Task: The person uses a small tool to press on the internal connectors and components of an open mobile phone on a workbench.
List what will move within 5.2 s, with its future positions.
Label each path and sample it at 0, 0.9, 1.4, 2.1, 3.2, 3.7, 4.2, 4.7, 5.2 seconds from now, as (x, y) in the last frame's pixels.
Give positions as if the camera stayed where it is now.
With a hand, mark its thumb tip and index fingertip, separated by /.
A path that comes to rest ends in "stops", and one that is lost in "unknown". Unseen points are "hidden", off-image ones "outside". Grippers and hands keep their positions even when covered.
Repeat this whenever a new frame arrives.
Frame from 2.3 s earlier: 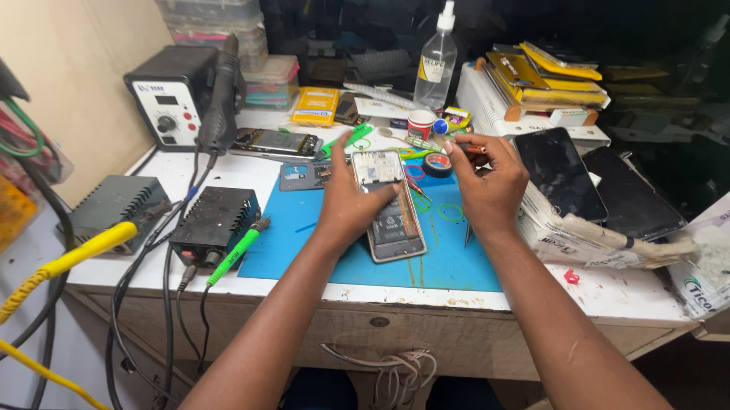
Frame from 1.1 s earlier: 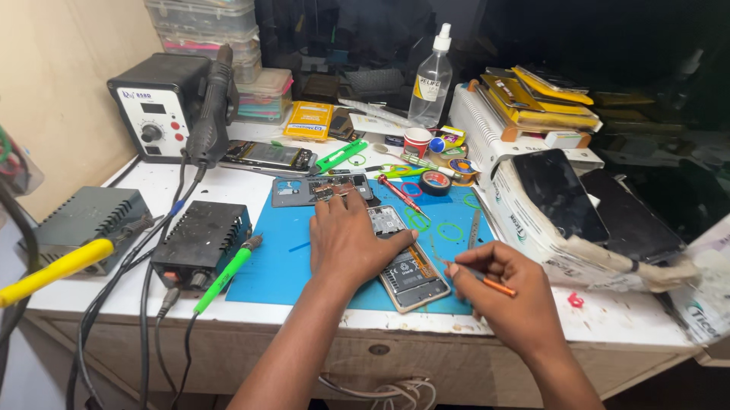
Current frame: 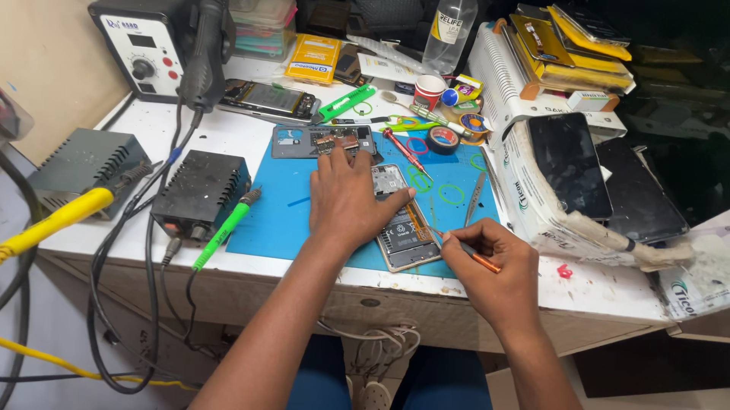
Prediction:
small orange-handled precision tool: (468, 251) (467, 251) (486, 275) (468, 266) (464, 245) (470, 254) (475, 256) (468, 249) (467, 251)
right hand: (449, 239)/(451, 241) (447, 239)/(450, 241) (463, 256)/(469, 259) (448, 252)/(456, 260) (447, 236)/(456, 243) (448, 240)/(450, 241) (451, 241)/(452, 242) (448, 239)/(447, 238) (446, 239)/(448, 236)

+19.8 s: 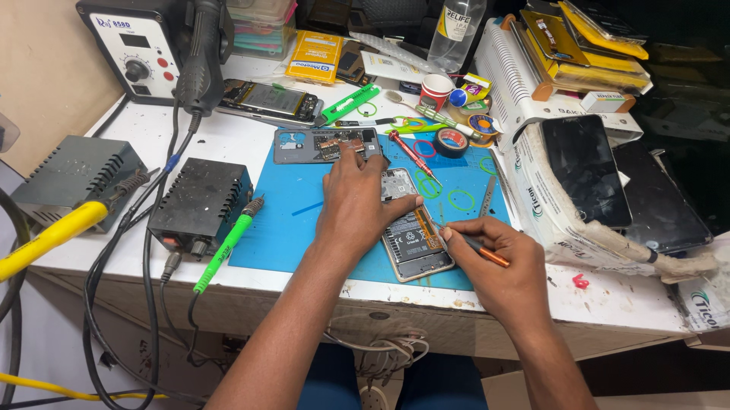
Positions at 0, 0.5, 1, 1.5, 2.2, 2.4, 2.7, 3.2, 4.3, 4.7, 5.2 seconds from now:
small orange-handled precision tool: (471, 244) (471, 243) (474, 246) (474, 245) (472, 244) (473, 245) (473, 245) (473, 246) (473, 245) (470, 242) (477, 229)
right hand: (449, 236)/(448, 232) (448, 235)/(450, 233) (450, 234)/(450, 234) (453, 234)/(452, 232) (451, 234)/(452, 234) (451, 235)/(450, 235) (452, 234)/(451, 233) (452, 235)/(452, 234) (450, 232)/(451, 231) (449, 232)/(449, 232) (453, 220)/(455, 213)

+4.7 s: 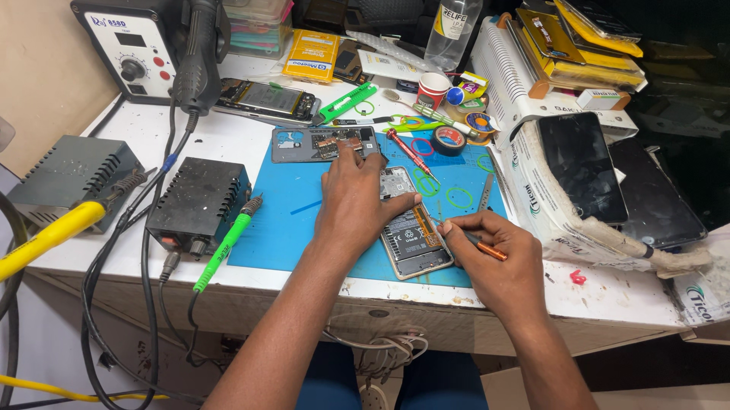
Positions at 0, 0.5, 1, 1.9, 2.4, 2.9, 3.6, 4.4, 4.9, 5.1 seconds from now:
right hand: (448, 228)/(449, 228) (453, 217)/(454, 210) (453, 228)/(449, 223) stops

